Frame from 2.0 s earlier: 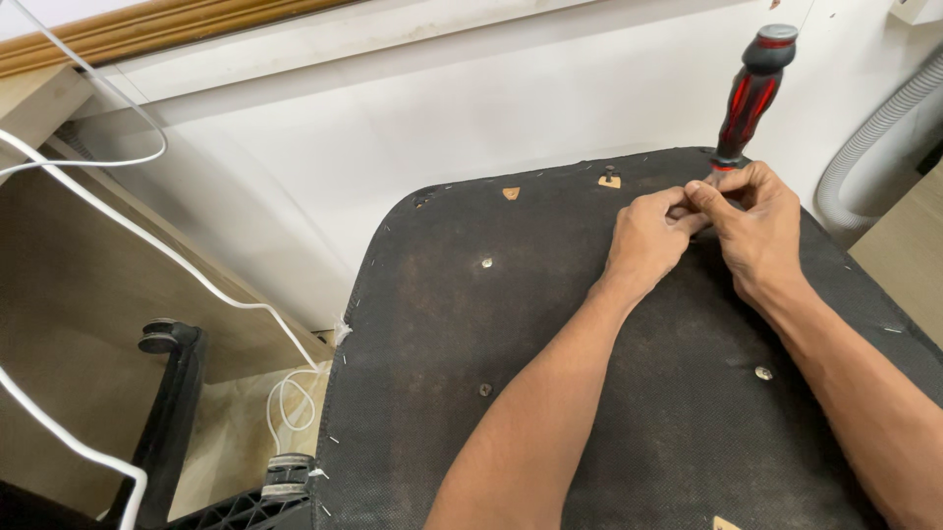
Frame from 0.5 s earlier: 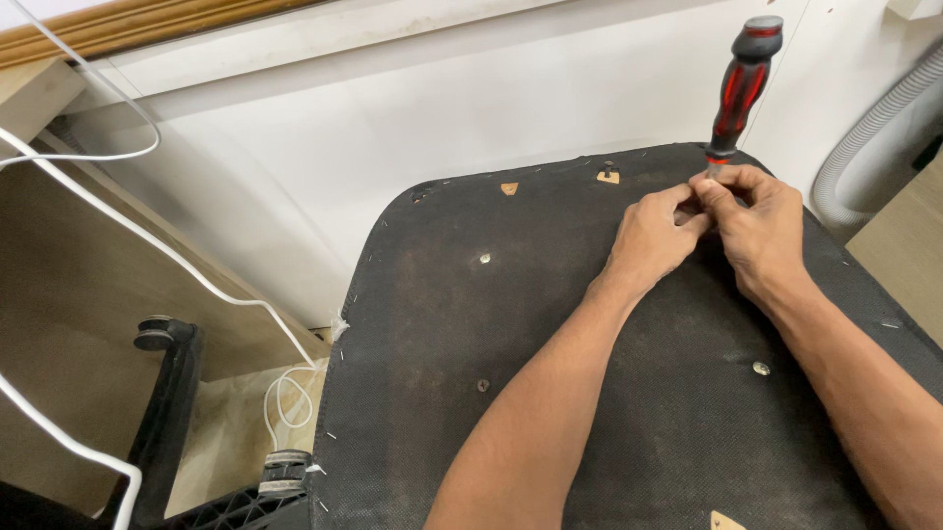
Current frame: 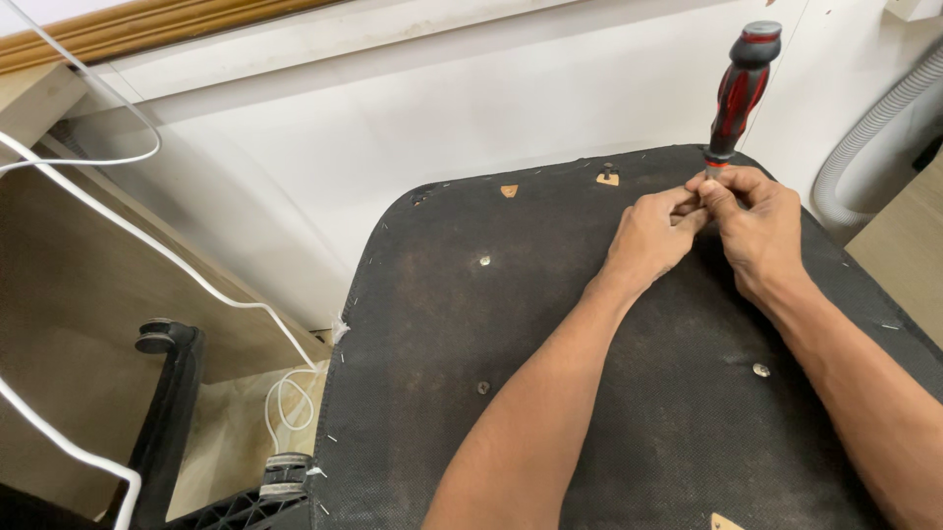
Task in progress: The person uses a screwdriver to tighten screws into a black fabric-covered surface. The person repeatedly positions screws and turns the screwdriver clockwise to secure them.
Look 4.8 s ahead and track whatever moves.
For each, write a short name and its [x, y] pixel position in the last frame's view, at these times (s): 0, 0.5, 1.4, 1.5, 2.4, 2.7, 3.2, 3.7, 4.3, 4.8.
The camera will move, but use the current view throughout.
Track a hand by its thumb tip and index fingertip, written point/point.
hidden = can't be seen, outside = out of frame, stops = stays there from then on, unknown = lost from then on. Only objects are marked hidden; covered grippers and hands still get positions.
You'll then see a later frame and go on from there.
red and black screwdriver: [729, 121] [718, 123] [724, 120] [716, 120] [725, 122] [720, 120] [714, 119] [691, 123] [528, 129] [545, 121]
left hand: [708, 210]/[704, 205] [693, 213]/[702, 200] [700, 210]/[706, 209] [701, 209]/[706, 220] [697, 207]/[705, 220] [702, 207]/[706, 223] [698, 203]/[707, 217] [688, 205]/[692, 219] [550, 187]/[567, 202] [559, 186]/[571, 190]
right hand: [703, 184]/[696, 184] [698, 182]/[692, 177] [698, 149]/[706, 137] [703, 151]/[697, 140] [719, 141]/[694, 123] [707, 140]/[694, 131] [708, 140]/[685, 145] [688, 145]/[669, 150] [746, 191]/[807, 222] [757, 199]/[806, 219]

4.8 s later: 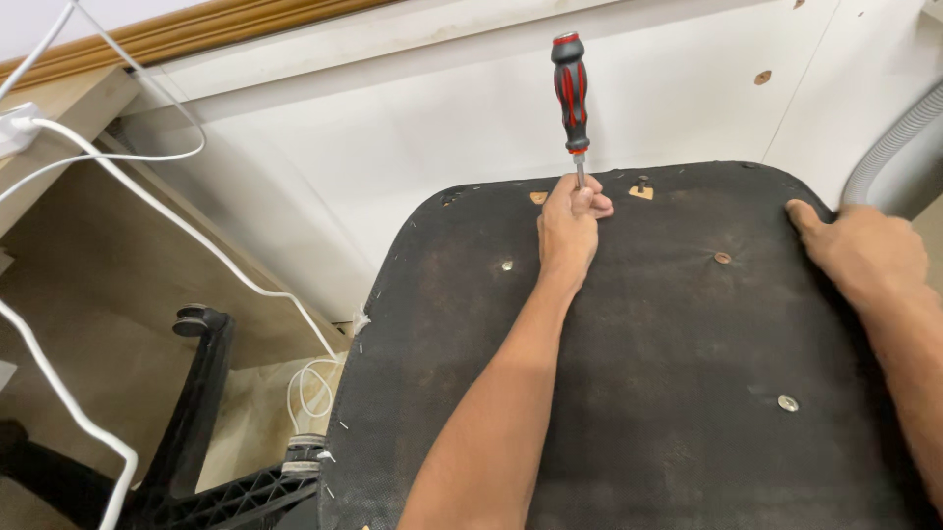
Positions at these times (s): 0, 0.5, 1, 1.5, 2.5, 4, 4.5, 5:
red and black screwdriver: [575, 125] [615, 140] [640, 140] [654, 137] [596, 141] [553, 168] [571, 156] [589, 152]
black fabric-covered chair seat: [645, 368] [669, 384] [675, 394] [672, 394] [678, 415] stops
small dark screw: [642, 184] [655, 196] hidden hidden [637, 195] [590, 226] stops
left hand: [586, 190]/[598, 193] [617, 202]/[631, 206] [643, 203]/[658, 204] [657, 202]/[676, 204] [606, 197]/[623, 200] [571, 219]/[589, 216] [580, 212]/[592, 204] [590, 211]/[601, 207]
right hand: [791, 207]/[843, 229] [666, 190]/[680, 194] [649, 174]/[650, 176] [667, 171]/[669, 183] [648, 192]/[649, 185] [601, 211]/[619, 213] [600, 220]/[625, 220] [602, 216]/[627, 222]

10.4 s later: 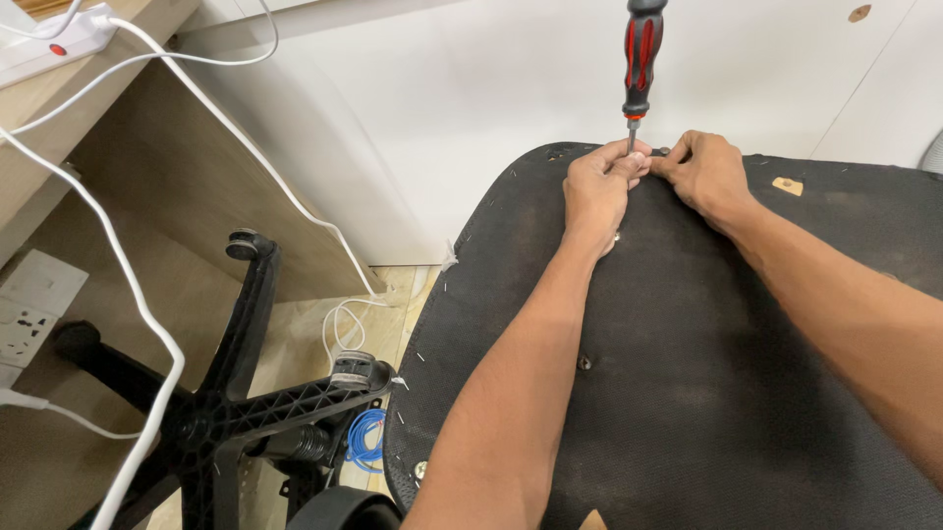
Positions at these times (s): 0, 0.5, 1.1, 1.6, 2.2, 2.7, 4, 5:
red and black screwdriver: [637, 91] [638, 92] [639, 89] [635, 89] [637, 90] [632, 90] [638, 86] [726, 49]
right hand: [651, 166]/[675, 174] [644, 166]/[660, 154] [642, 170]/[671, 162] [653, 167]/[672, 172] [640, 165]/[659, 153] [649, 169]/[652, 162] [656, 149]/[662, 135] [707, 80]/[695, 83]

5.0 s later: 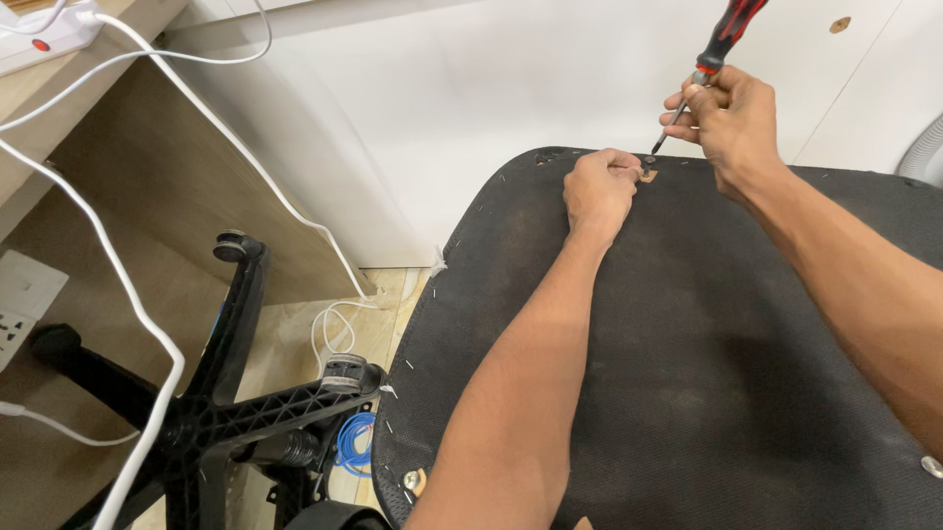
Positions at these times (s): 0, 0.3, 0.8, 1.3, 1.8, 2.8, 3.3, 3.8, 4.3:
red and black screwdriver: [713, 54] [708, 57] [703, 55] [686, 64] [706, 57] [698, 62] [705, 56] [686, 52] [708, 48]
left hand: [633, 170]/[637, 169] [635, 171]/[637, 169] [637, 169]/[637, 167] [639, 169]/[641, 166] [640, 170]/[642, 167] [649, 168]/[643, 156] [665, 145]/[660, 142] [671, 141]/[666, 142] [667, 144]/[675, 153]
right hand: [695, 85]/[683, 88] [688, 92]/[678, 94] [683, 89]/[675, 92] [673, 98]/[667, 94] [686, 92]/[679, 93] [669, 107]/[682, 106] [666, 107]/[668, 112] [659, 112]/[669, 119] [674, 103]/[666, 110]

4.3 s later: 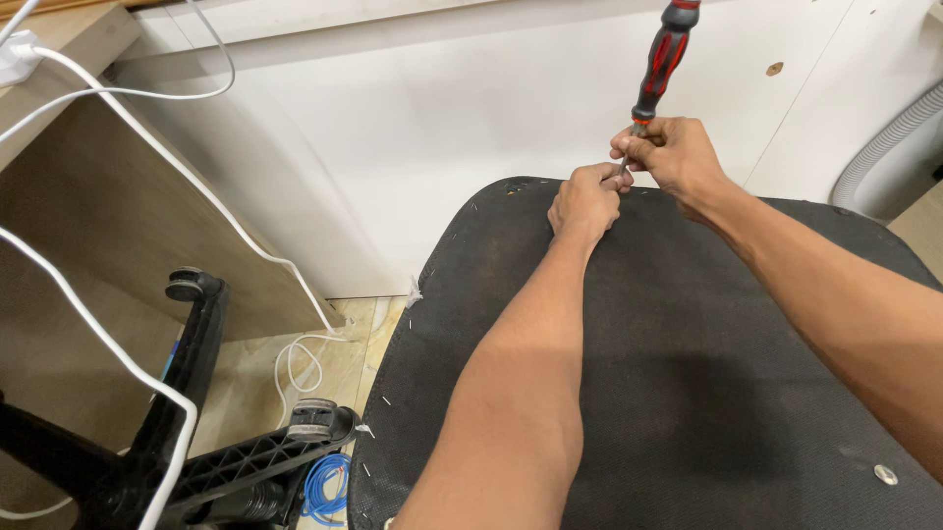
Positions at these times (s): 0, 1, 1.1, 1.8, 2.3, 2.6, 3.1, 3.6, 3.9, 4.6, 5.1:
red and black screwdriver: [650, 93] [636, 98] [639, 96] [630, 93] [636, 94] [628, 92] [624, 92] [627, 94] [636, 93] [632, 99] [646, 99]
right hand: [623, 142]/[617, 147] [621, 128]/[630, 109] [637, 114]/[628, 107] [616, 120]/[621, 104] [618, 118]/[633, 113] [622, 119]/[614, 112] [616, 120]/[612, 110] [611, 121]/[611, 113] [609, 122]/[625, 110] [624, 120]/[618, 110] [643, 119]/[629, 109]

